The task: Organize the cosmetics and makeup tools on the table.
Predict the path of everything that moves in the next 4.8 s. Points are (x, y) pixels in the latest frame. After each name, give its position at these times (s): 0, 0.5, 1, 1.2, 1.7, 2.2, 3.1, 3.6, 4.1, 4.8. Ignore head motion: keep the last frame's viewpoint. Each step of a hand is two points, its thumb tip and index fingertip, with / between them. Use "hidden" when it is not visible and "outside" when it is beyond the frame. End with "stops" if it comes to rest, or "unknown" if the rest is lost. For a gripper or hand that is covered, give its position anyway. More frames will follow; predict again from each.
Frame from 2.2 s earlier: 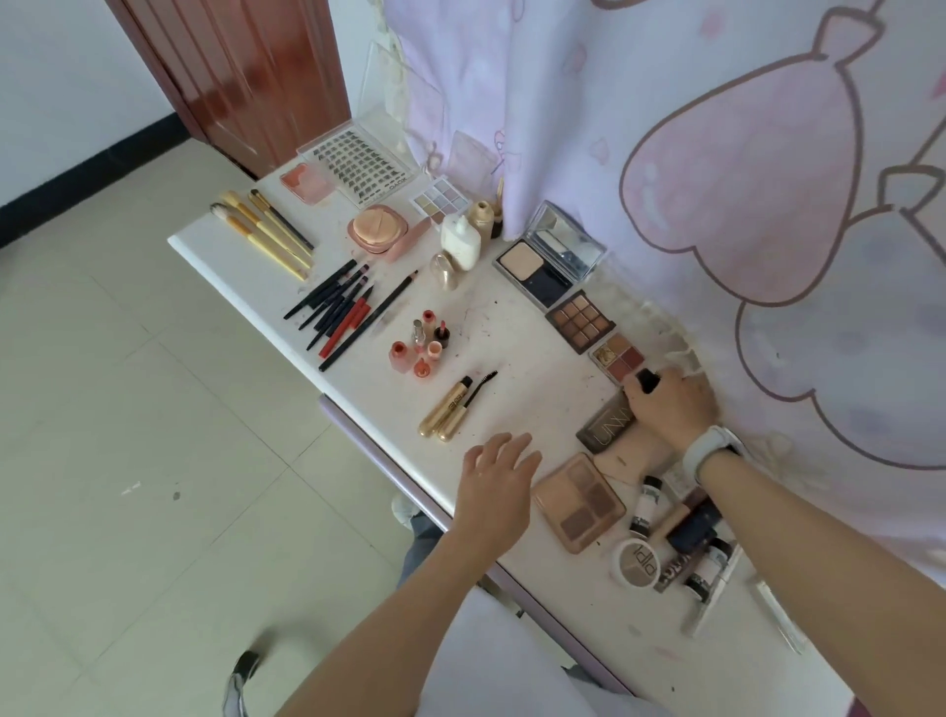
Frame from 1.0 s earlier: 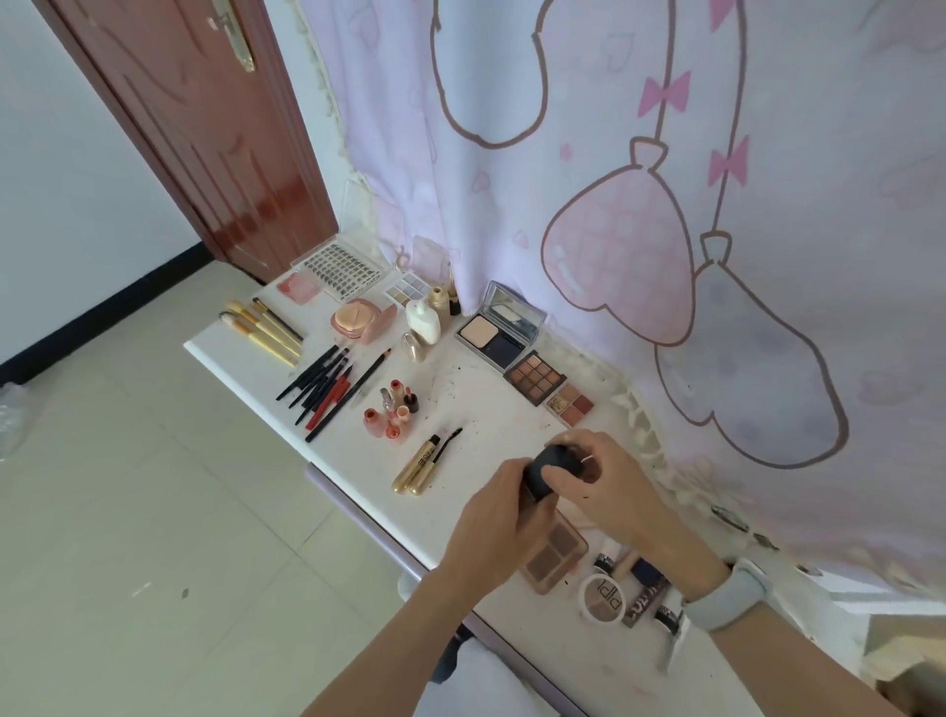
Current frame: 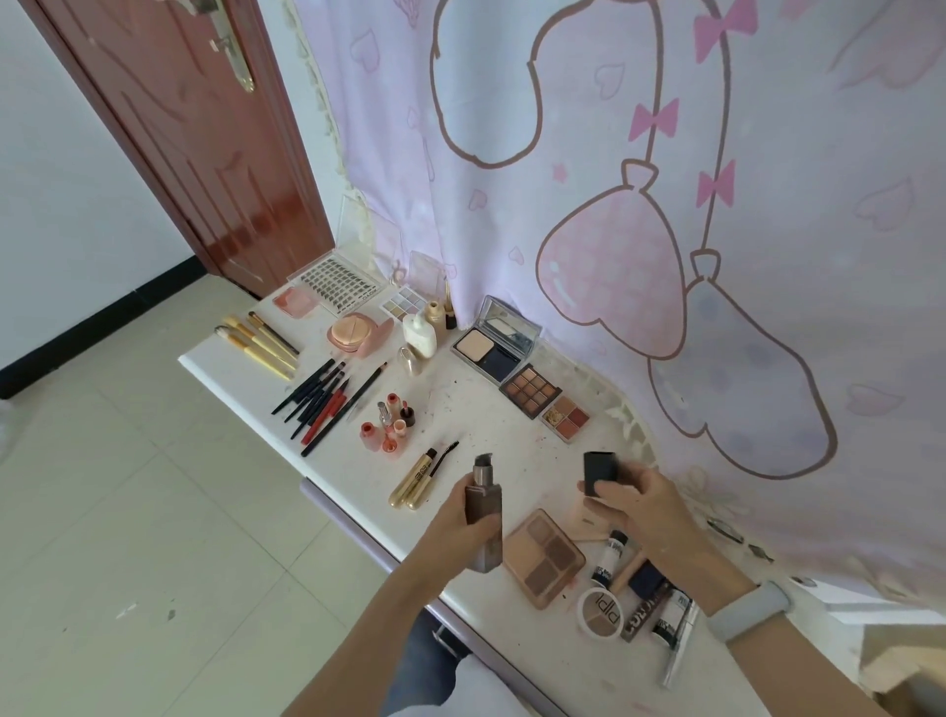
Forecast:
glass foundation pump bottle: (483, 517) (503, 451) (586, 416) (598, 412) (608, 417) stops
black square bottle cap: (600, 473) (577, 467) (621, 445) stops
peach cosmetic bottle: (591, 519) (591, 519) (591, 519) (591, 519) (591, 519) (594, 493) (544, 530) (538, 497) (572, 476) (573, 469)
peach bottle cap: hidden hidden hidden hidden (618, 475) (616, 476) (589, 505) (629, 503) (614, 482) (601, 476)
left hand: (501, 520)/(495, 483) (509, 473)/(518, 449) (600, 433)/(602, 398) (613, 427)/(612, 397) (595, 438)/(586, 407) (585, 508)/(585, 471) (547, 503)/(549, 510) (536, 483)/(539, 486) (565, 467)/(556, 456) (556, 472)/(551, 449)
right hand: (593, 482)/(589, 464) (579, 480)/(584, 454) (618, 465)/(625, 437) (625, 464)/(627, 439) (633, 473)/(644, 430) (609, 483)/(620, 456) (591, 491)/(587, 486) (634, 499)/(634, 487) (616, 489)/(621, 482) (586, 481)/(614, 488)

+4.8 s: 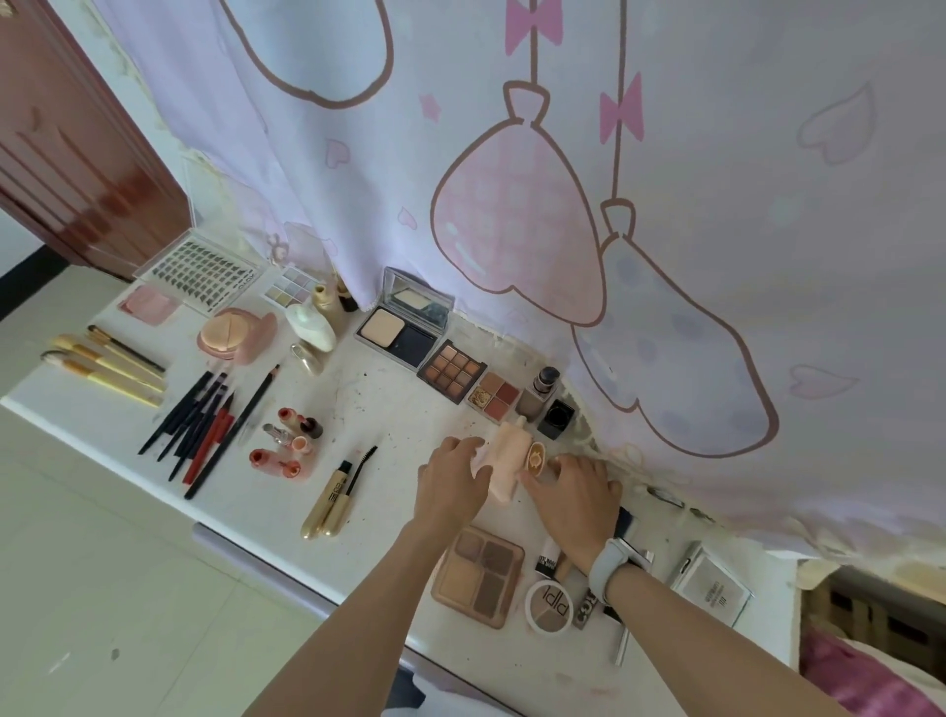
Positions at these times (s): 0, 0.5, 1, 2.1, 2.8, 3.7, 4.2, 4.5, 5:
tan contour palette with tinted lid: (477, 574) (465, 566) (431, 546) (424, 496) (376, 387) (360, 388) (349, 379) stops
round clear lettered lid: (548, 606) (548, 606) (548, 606) (548, 606) (548, 606) (548, 606) (548, 606) (528, 606) (490, 607)
left hand: (489, 461)/(482, 434) (407, 534)/(413, 510) (399, 524)/(445, 538) (368, 502)/(381, 470) (373, 394)/(353, 397) (354, 434)/(350, 408) (398, 506)/(398, 475) (461, 588)/(440, 530) (453, 576)/(441, 514)
right hand: (521, 466)/(553, 465) (441, 625)/(438, 534) (406, 611)/(424, 482) (456, 482)/(435, 478) (419, 333)/(419, 344) (416, 407)/(413, 395) (431, 410)/(430, 405) (502, 569)/(487, 564) (540, 652)/(509, 583)

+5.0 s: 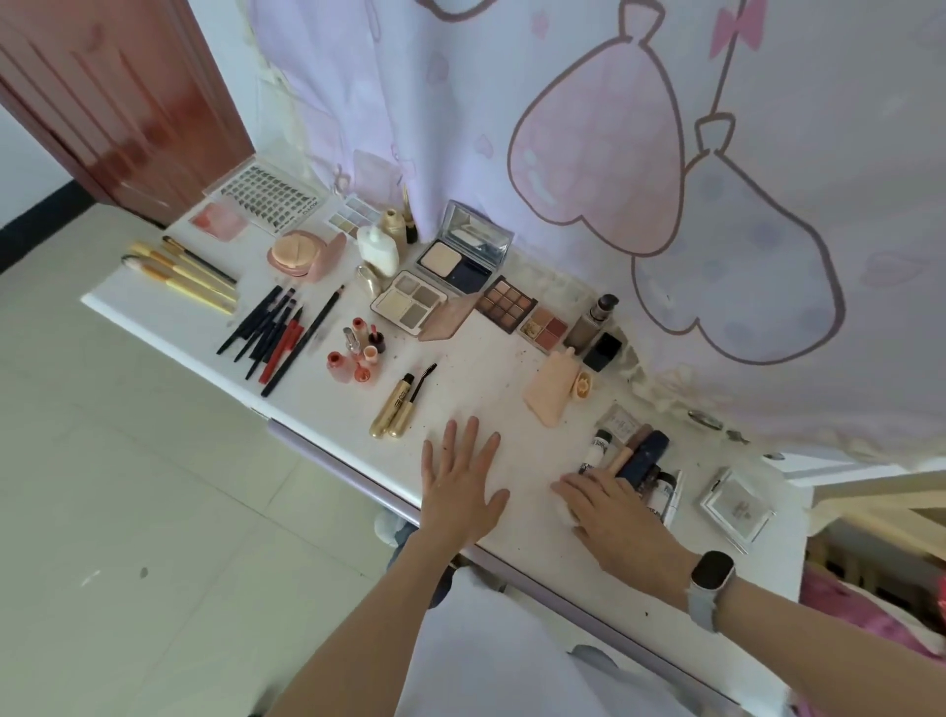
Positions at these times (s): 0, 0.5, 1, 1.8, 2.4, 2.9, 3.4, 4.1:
round white concealer pot: (579, 510) (508, 489) (503, 473) (487, 441) (478, 405) (475, 359) stops
round clear lettered lid: (549, 496) (515, 489) (514, 472) (545, 443) (518, 407) (509, 370) stops
left hand: (505, 480)/(495, 428) (531, 505)/(521, 453) (526, 500)/(504, 432) (494, 447)/(483, 419) (489, 420)/(461, 394) (480, 375)/(452, 353) (501, 437)/(486, 398) (518, 459)/(509, 428)
right hand: (582, 548)/(559, 486) (515, 468)/(511, 491) (507, 467)/(499, 458) (537, 432)/(531, 411) (522, 434)/(527, 388) (517, 400)/(526, 352) (571, 422)/(564, 405) (562, 460)/(568, 442)

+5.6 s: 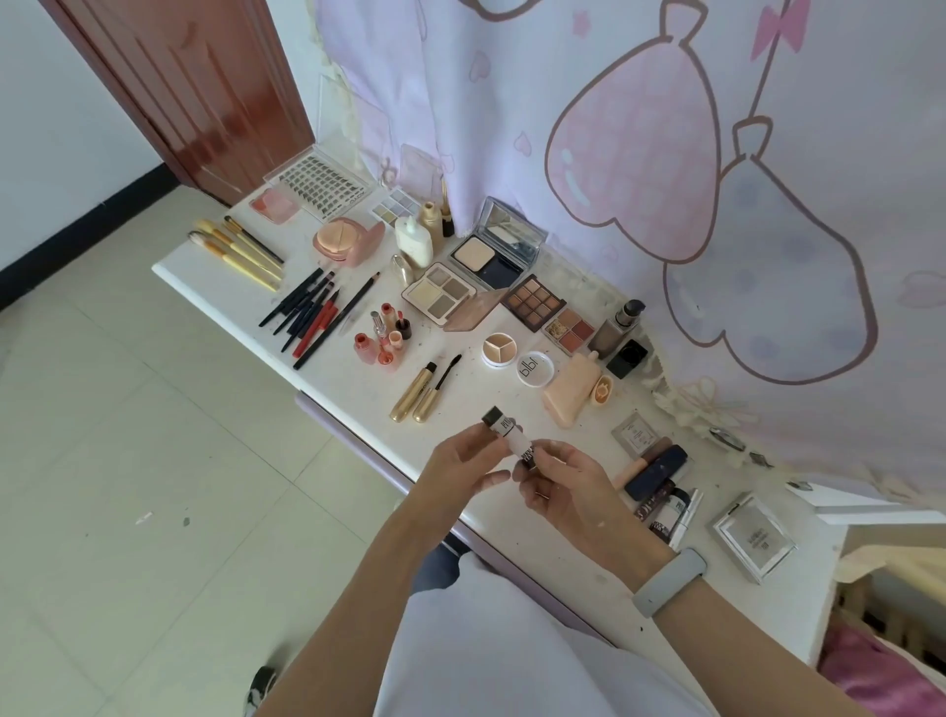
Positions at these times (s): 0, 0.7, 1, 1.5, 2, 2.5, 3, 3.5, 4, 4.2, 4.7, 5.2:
black and white lip tint tube: (507, 432) (457, 460) (437, 458) (337, 429) (325, 374) (347, 359) stops
black and white lip tint applicator cap: (528, 457) (491, 464) (472, 460) (481, 403) (392, 380) (379, 391) (373, 384) stops
small clear square compact: (637, 435) (637, 435) (637, 435) (637, 435) (637, 435) (637, 435) (637, 435) (637, 435) (632, 433) (627, 428) (602, 443) (515, 464)
left hand: (508, 438)/(516, 423) (471, 449)/(472, 456) (451, 439)/(451, 458) (332, 419)/(357, 429) (339, 377)/(330, 365) (358, 362)/(353, 353) (352, 384)/(336, 362) (464, 446)/(468, 429) (542, 503)/(540, 441) (539, 507)/(539, 442) (558, 429)/(569, 453) (503, 438)/(525, 445)
right hand: (528, 453)/(524, 449) (502, 456)/(494, 440) (479, 452)/(476, 455) (484, 407)/(473, 397) (387, 393)/(389, 379) (383, 401)/(389, 388) (378, 400)/(390, 386) (552, 462)/(543, 448) (629, 441)/(650, 420) (625, 440)/(641, 408) (599, 454)/(617, 440) (523, 482)/(519, 453)

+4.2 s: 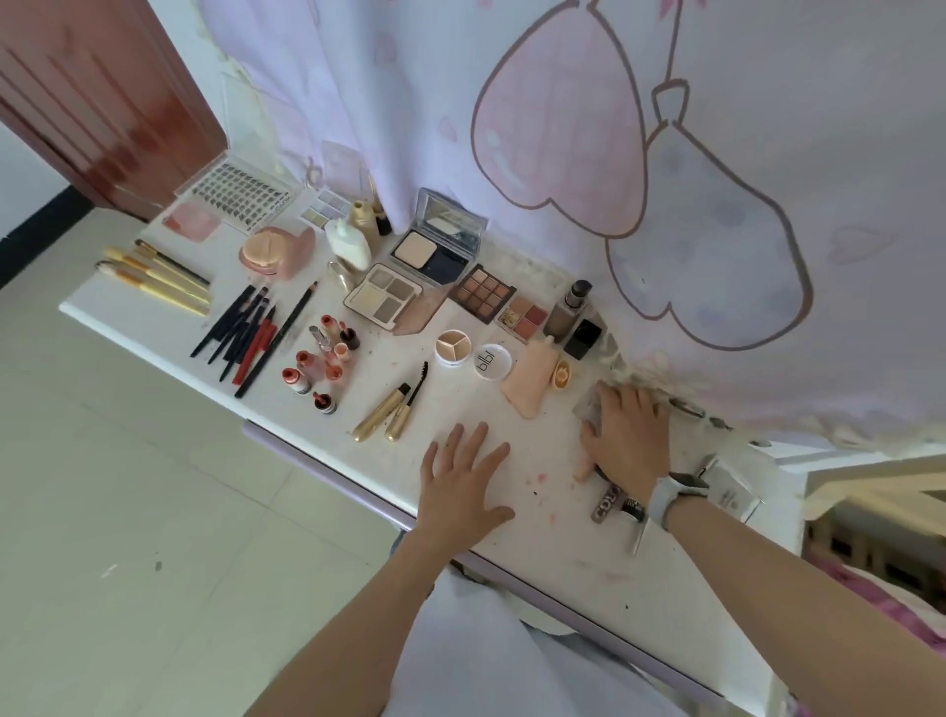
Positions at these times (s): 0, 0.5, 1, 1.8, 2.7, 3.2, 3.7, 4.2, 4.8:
small clear square compact: (591, 408) (565, 432) (479, 469) (445, 461) (466, 443) (459, 394) stops
slim peach lip gloss tube: (584, 470) (584, 470) (584, 470) (584, 470) (584, 470) (584, 470) (584, 470) (561, 447) (526, 412)
mauve lip gloss applicator cap: (622, 425) (622, 425) (622, 425) (622, 425) (622, 425) (622, 425) (622, 425) (566, 426) (483, 428)
left hand: (514, 502)/(506, 436) (520, 423)/(535, 445) (462, 445)/(488, 446) (453, 456)/(451, 448) (438, 439)/(432, 430) (440, 437)/(435, 406) (485, 489)/(453, 442) (485, 484)/(451, 426) (451, 433)/(454, 416)
right hand: (590, 421)/(603, 386) (563, 444)/(579, 427) (488, 487)/(482, 457) (453, 466)/(447, 456) (508, 426)/(495, 419) (483, 415)/(485, 406) (539, 440)/(531, 426) (615, 476)/(596, 468) (539, 407)/(544, 391)

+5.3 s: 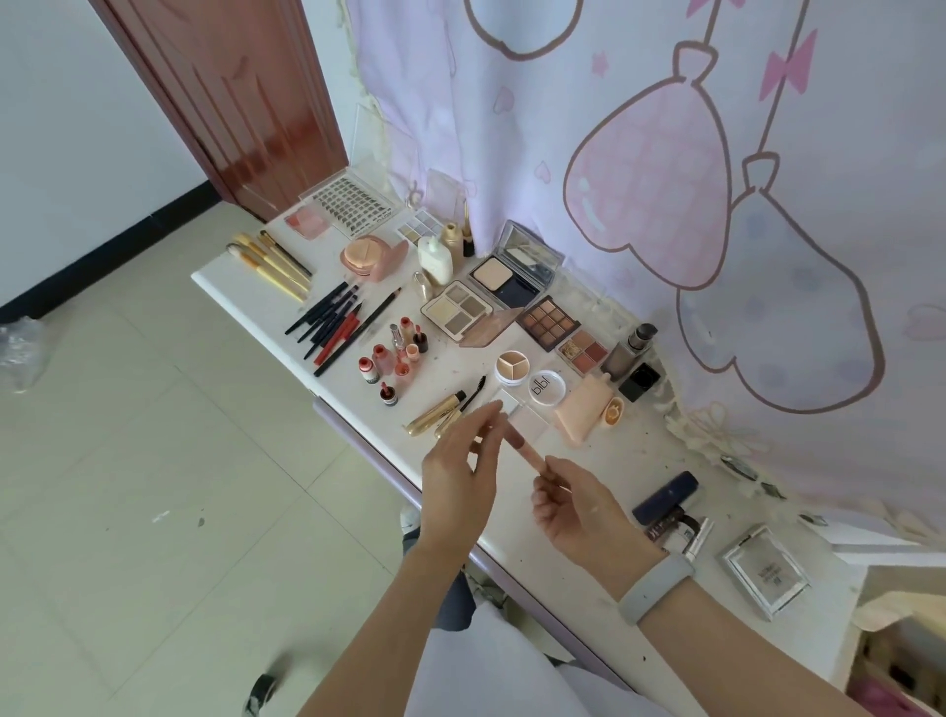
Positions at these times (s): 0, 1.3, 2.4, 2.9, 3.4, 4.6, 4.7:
slim peach lip gloss tube: (535, 460) (510, 465) (451, 364) stops
mauve lip gloss applicator cap: (511, 435) (466, 468) (426, 388) (433, 380) (430, 373) stops
navy blue cosmetic tube: (665, 498) (665, 498) (665, 498) (665, 498) (665, 498) (620, 507) (602, 500)
left hand: (496, 422)/(499, 405) (476, 479)/(475, 447) (428, 388)/(422, 381) (432, 383)/(429, 379) (447, 407)/(435, 396) (553, 507)/(549, 468) (566, 496)/(562, 467)
right hand: (539, 459)/(541, 471) (525, 453)/(512, 455) (446, 363)/(452, 366) (446, 367)/(452, 362) (489, 398)/(484, 381) (625, 478)/(622, 474) (612, 475)/(607, 468)

